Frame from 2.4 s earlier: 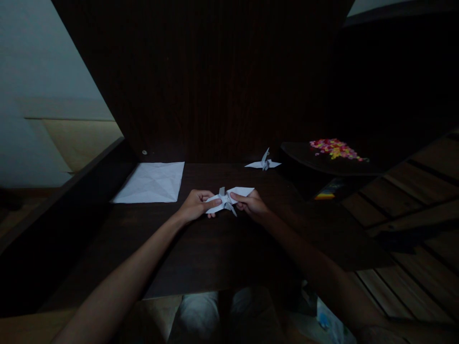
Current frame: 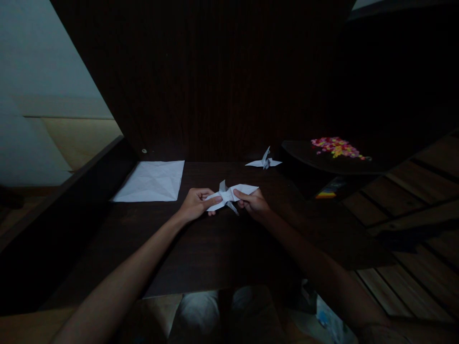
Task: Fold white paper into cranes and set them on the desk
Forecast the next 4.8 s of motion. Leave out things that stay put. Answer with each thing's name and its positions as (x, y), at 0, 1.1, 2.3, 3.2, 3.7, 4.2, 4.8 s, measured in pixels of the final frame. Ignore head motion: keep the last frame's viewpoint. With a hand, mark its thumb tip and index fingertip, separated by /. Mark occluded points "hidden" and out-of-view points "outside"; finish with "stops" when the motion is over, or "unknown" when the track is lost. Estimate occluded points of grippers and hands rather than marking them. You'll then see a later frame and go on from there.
right hand: (233, 192)/(235, 192) (233, 193)/(236, 195) (229, 195)/(232, 196) (230, 194)/(231, 195) (229, 194)/(231, 196) (230, 194)/(232, 198) (227, 197)/(231, 202)

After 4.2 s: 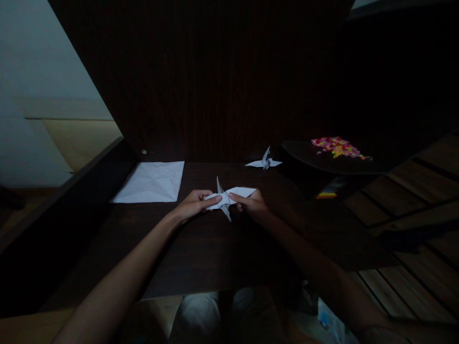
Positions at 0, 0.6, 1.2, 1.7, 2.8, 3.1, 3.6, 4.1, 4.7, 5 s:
left hand: (222, 199)/(216, 206) (222, 194)/(212, 205) (222, 196)/(215, 205) (221, 205)/(219, 210) (222, 200)/(221, 202) (223, 205)/(223, 202) (217, 193)/(214, 187) (216, 194)/(213, 192) stops
right hand: (229, 194)/(232, 199) (226, 198)/(231, 203) (229, 195)/(231, 199) (238, 183)/(238, 194) (232, 193)/(233, 193) (232, 195)/(231, 194) (233, 192)/(236, 193) (230, 195)/(232, 192) stops

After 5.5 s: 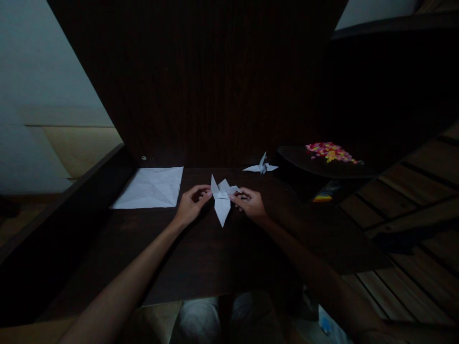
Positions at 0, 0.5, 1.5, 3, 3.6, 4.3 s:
white paper crane: (222, 197) (221, 197) (239, 171) stops
left hand: (213, 195)/(211, 189) (213, 200)/(214, 198) (204, 195)/(206, 189) (191, 192)/(194, 187) (187, 191)/(188, 185) (177, 188)/(173, 194)
right hand: (230, 198)/(233, 198) (229, 201)/(228, 201) (243, 175)/(243, 178) (244, 178)/(245, 177) (243, 180)/(244, 183) (239, 192)/(244, 203)

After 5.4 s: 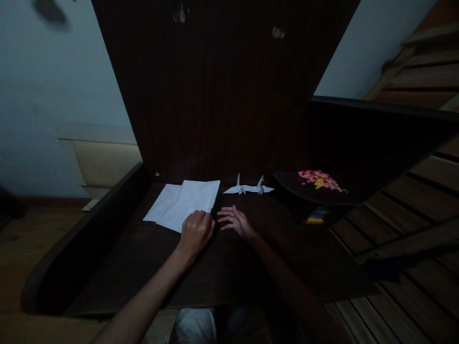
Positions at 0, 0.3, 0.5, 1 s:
white square paper sheet: (189, 205) (213, 226) (225, 230) (224, 228)
white square paper sheet: (166, 203) (174, 205) (176, 204) (164, 201)
left hand: (210, 219)/(208, 222) (228, 231)/(225, 233) (203, 213)/(201, 207) (186, 212)/(179, 202)
right hand: (233, 207)/(224, 212) (229, 223)/(231, 219) (239, 225)/(240, 223) (241, 223)/(242, 219)

